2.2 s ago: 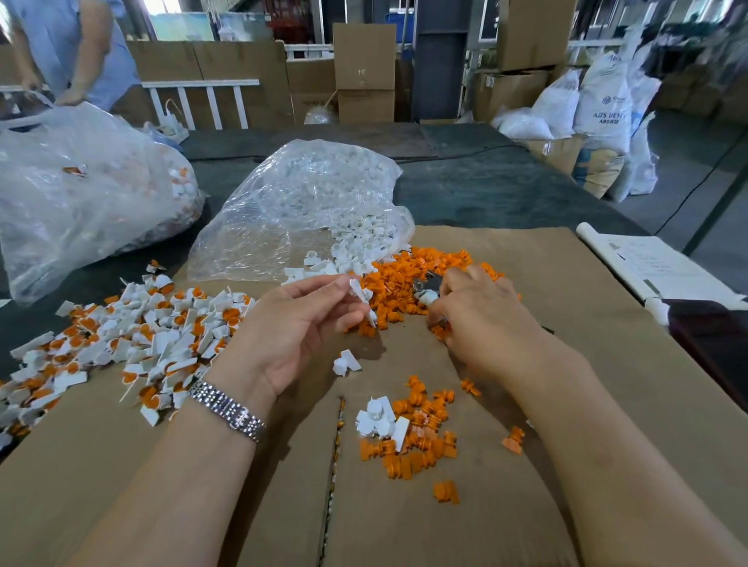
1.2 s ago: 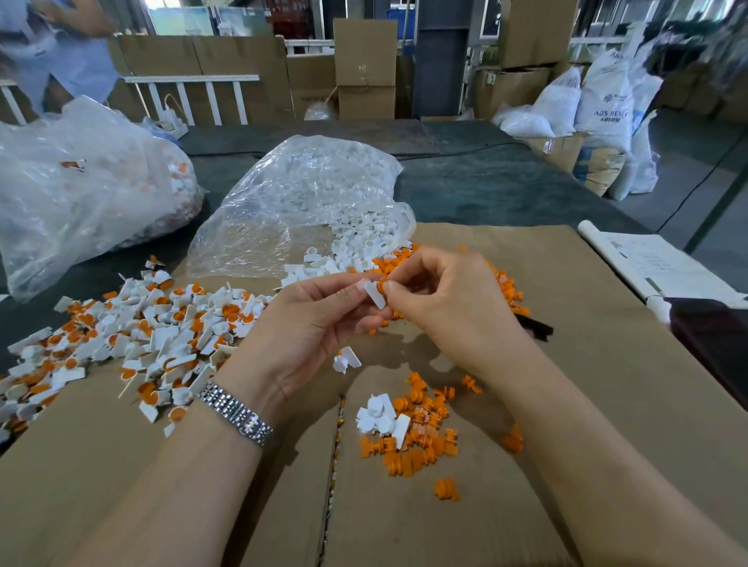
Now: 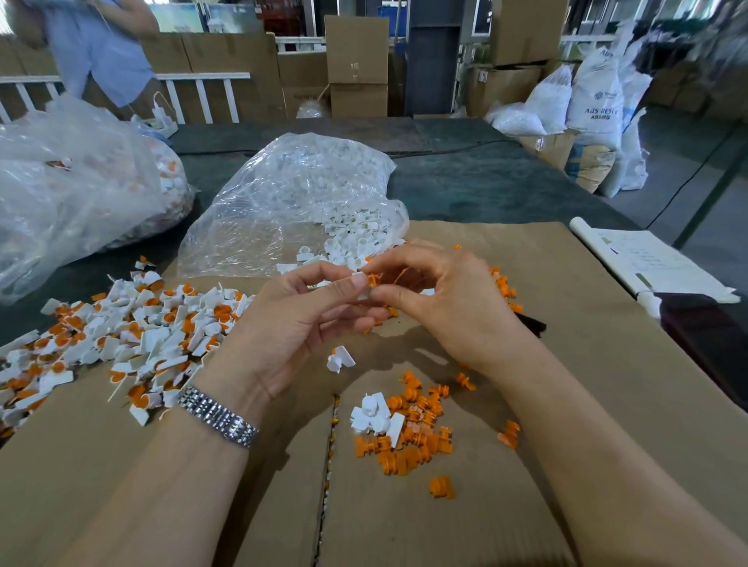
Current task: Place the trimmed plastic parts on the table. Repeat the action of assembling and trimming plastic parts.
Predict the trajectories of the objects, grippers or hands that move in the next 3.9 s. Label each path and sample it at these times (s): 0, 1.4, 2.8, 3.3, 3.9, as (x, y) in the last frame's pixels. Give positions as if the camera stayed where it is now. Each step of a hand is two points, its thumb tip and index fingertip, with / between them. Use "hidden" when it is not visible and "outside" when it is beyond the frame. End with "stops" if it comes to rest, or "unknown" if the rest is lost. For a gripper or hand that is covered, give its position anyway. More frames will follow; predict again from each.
red-handled pliers with cloth wrap: (526, 324) (396, 299) (450, 299) (516, 318) (516, 318)
white plastic tab piece: (360, 281) (336, 273) hidden hidden hidden
orange plastic cap piece: (373, 279) (343, 268) hidden hidden hidden
white plastic tab piece: hidden hidden hidden (351, 320) (350, 288)
left hand: (365, 284)/(360, 282) (339, 267)/(336, 272) (333, 306)/(355, 279) (368, 324)/(373, 308) (358, 302)/(360, 280)
right hand: (372, 290)/(367, 270) (377, 305)/(394, 345) (421, 297)/(457, 277) (411, 300)/(404, 299) (388, 290)/(393, 286)

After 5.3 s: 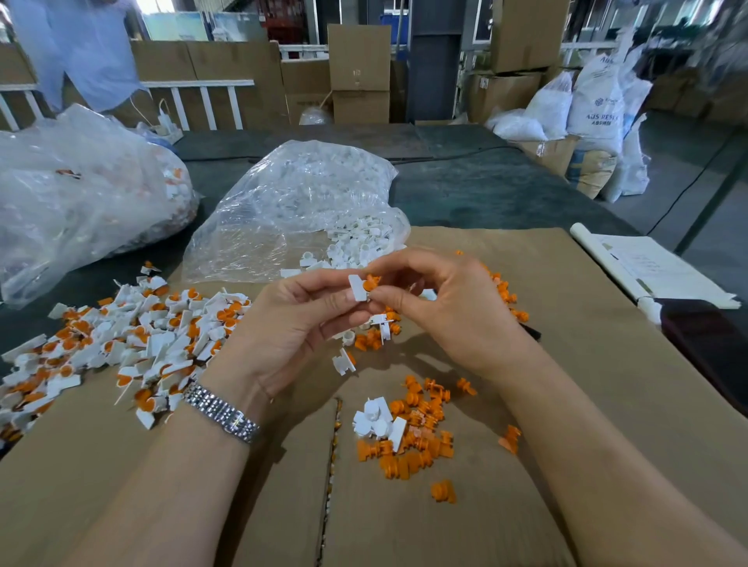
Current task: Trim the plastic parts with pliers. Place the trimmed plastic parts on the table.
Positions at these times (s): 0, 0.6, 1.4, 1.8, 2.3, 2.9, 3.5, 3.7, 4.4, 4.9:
red-handled pliers with cloth wrap: (526, 331) (526, 331) (526, 331) (444, 308) (470, 262) (407, 308) (401, 314) (396, 308) (446, 308) (426, 308)
white plastic tab piece: (358, 288) (357, 289) (354, 297) (346, 286) (338, 277) (344, 272) (346, 282) (343, 280) hidden hidden
orange plastic cap piece: (372, 283) (371, 294) (363, 300) (356, 287) (346, 274) (355, 275) (354, 280) (351, 278) hidden hidden
left hand: (356, 296)/(368, 277) (362, 300)/(361, 296) (358, 307)/(351, 303) (353, 292)/(348, 286) (343, 278)/(338, 272) (352, 277)/(349, 278) (350, 286)/(347, 288) (342, 276)/(345, 280) (281, 290)/(278, 276) (354, 331)/(356, 319)
right hand: (377, 290)/(367, 271) (370, 305)/(368, 287) (364, 310)/(366, 285) (426, 320)/(462, 297) (449, 269)/(443, 274) (373, 316)/(388, 346) (352, 307)/(390, 348) (365, 297)/(378, 349) (422, 310)/(457, 302) (397, 312)/(410, 293)

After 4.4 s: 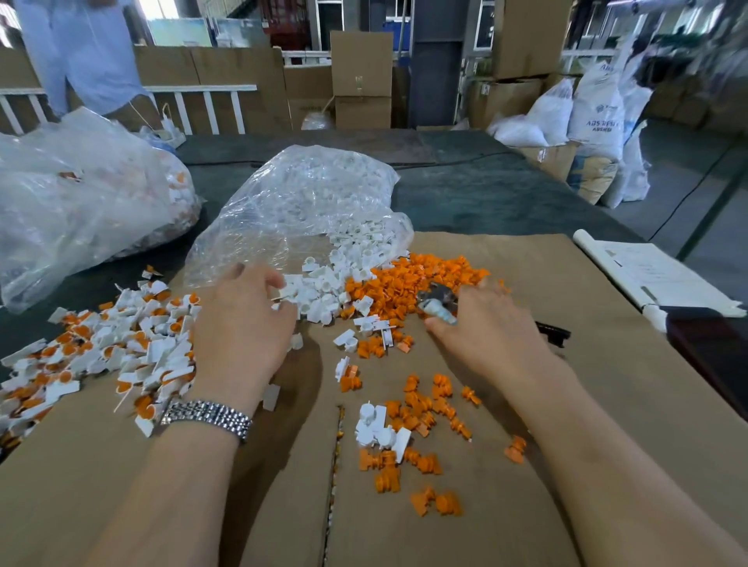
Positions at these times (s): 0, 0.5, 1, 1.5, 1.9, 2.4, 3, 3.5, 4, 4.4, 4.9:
red-handled pliers with cloth wrap: (450, 316) (430, 315) (450, 341) (450, 341) (450, 341) (450, 341) (450, 341) (450, 341) (450, 341) (450, 341) (448, 306)
white plastic tab piece: hidden hidden (349, 306) (366, 304) (366, 298) (367, 290) (360, 286) (363, 286) (358, 288) (350, 295) (339, 293)
orange plastic cap piece: hidden hidden hidden hidden (393, 287) (377, 283) (374, 282) (375, 284) (372, 292) (362, 296) (347, 288)
left hand: (283, 295)/(281, 282) (356, 338)/(358, 326) (343, 295)/(353, 287) (355, 303)/(365, 288) (364, 309)/(373, 293) (365, 302)/(375, 279) (359, 297)/(371, 275) (359, 286)/(366, 285) (363, 300)/(363, 295) (362, 302)/(355, 294) (345, 291)/(340, 284)
right hand: (425, 316)/(461, 308) (400, 318)/(413, 299) (399, 343)/(396, 327) (392, 291)/(394, 287) (400, 281)/(397, 281) (385, 280)/(385, 284) (381, 295)/(378, 257) (381, 292)/(372, 271) (372, 301)/(369, 274) (403, 273)/(413, 262) (435, 317)/(457, 333)

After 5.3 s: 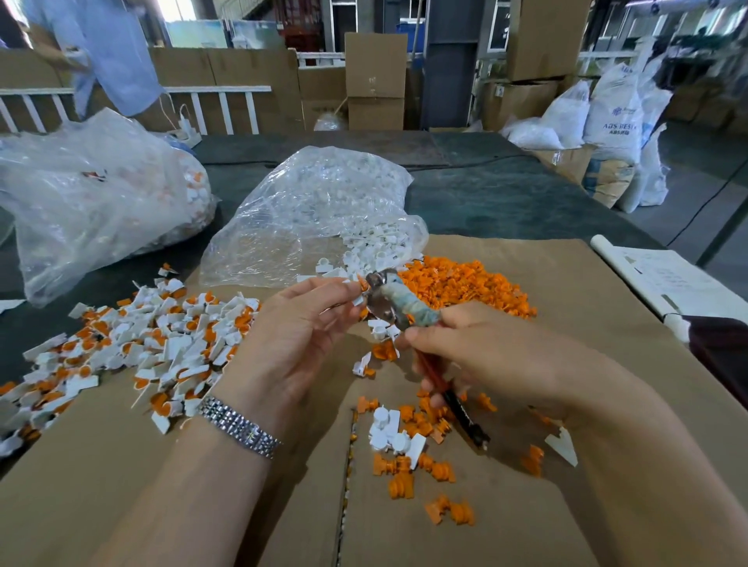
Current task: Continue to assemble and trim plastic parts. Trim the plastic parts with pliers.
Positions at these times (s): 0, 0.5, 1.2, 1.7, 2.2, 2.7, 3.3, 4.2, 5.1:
red-handled pliers with cloth wrap: (424, 320) (423, 332) (478, 305) (455, 312) (536, 342) stops
white plastic tab piece: hidden hidden hidden hidden (372, 307) (377, 303) (386, 299) (379, 298) (378, 298)
orange plastic cap piece: hidden hidden hidden hidden hidden (402, 304) (398, 292) (388, 295) (390, 291)
left hand: (360, 287)/(352, 283) (362, 302)/(353, 298) (272, 275)/(281, 277) (376, 328)/(387, 314) (365, 310)/(369, 299) (374, 310)/(374, 299) (382, 312)/(390, 291) (379, 307)/(387, 285) (379, 301)/(380, 279)
right hand: (401, 328)/(410, 355) (384, 328)/(420, 367) (450, 305)/(483, 300) (419, 314)/(437, 289) (412, 327)/(415, 320) (402, 312)/(400, 300) (412, 287)/(402, 277) (391, 296)/(389, 289) (392, 300)/(387, 281)

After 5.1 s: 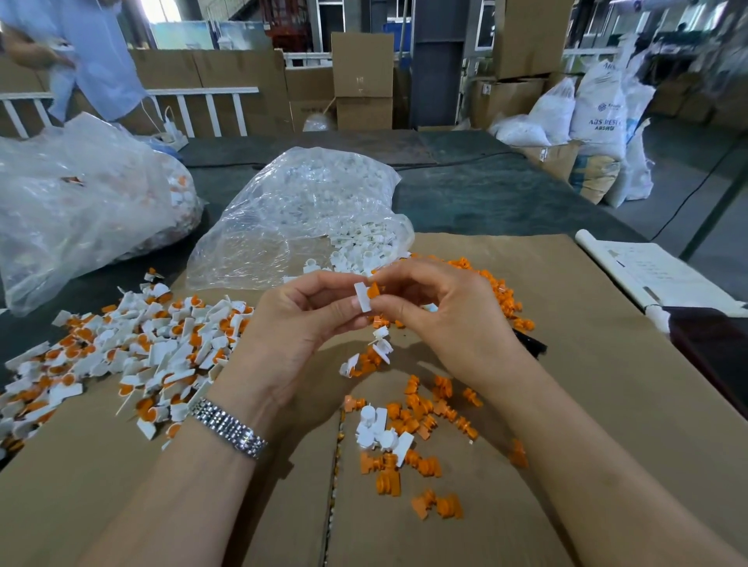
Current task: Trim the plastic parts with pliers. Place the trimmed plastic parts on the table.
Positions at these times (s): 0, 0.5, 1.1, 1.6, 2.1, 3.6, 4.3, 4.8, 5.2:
red-handled pliers with cloth wrap: (521, 339) (521, 339) (521, 339) (454, 295) (401, 316) (443, 323) (508, 330) stops
white plastic tab piece: (362, 297) (360, 296) (354, 295) (341, 288) (340, 283) (351, 296) hidden hidden hidden
orange plastic cap piece: (374, 290) (373, 296) (365, 292) (346, 281) (347, 275) (360, 293) hidden hidden hidden
left hand: (363, 300)/(364, 278) (363, 300)/(364, 295) (361, 302)/(353, 296) (348, 286)/(341, 278) (346, 279)/(341, 279) (347, 283)/(349, 291) (314, 308)/(325, 294) (353, 340)/(353, 330) (365, 340)/(371, 326)
right hand: (377, 299)/(371, 280) (375, 304)/(373, 286) (397, 292)/(403, 269) (438, 305)/(451, 310) (378, 319)/(397, 351) (425, 324)/(463, 310) (402, 317)/(391, 313) (391, 322)/(390, 313) (389, 318)/(397, 316)

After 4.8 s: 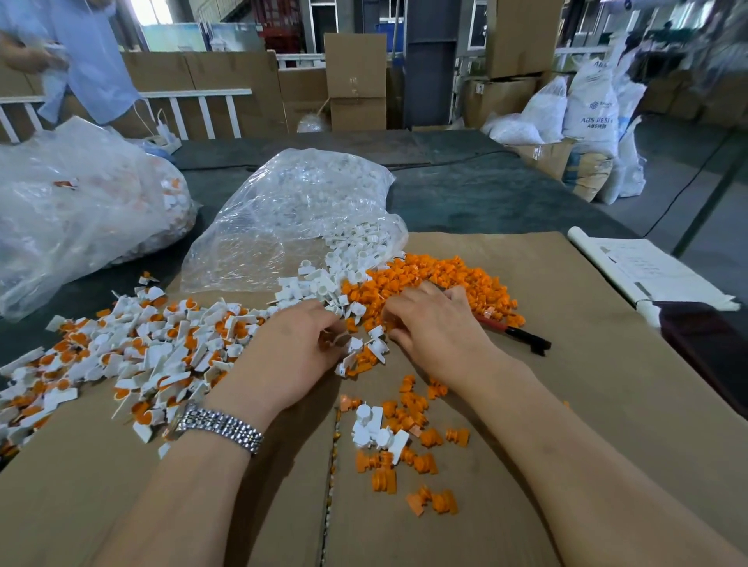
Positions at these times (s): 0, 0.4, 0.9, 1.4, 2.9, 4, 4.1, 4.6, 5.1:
white plastic tab piece: hidden (357, 344) (364, 305) (528, 512) stops
white plastic tab piece: hidden hidden hidden hidden (343, 308) (375, 313) (369, 305) (357, 287) (357, 288)
orange plastic cap piece: hidden hidden hidden hidden hidden (383, 309) (378, 299) (370, 283) (370, 283)
left hand: (347, 340)/(347, 330) (360, 340)/(365, 326) (344, 316)/(352, 313) (384, 347)/(386, 325) (347, 302)/(355, 298) (366, 313)/(385, 292) (364, 309)/(377, 285) (352, 298)/(368, 285) (355, 296)/(364, 281)
right hand: (386, 321)/(384, 312) (383, 318)/(392, 316) (403, 284)/(390, 278) (388, 282)/(388, 278) (397, 278)/(395, 278) (379, 304)/(385, 313) (377, 298)/(381, 303) (375, 293)/(367, 269) (369, 301)/(369, 279)

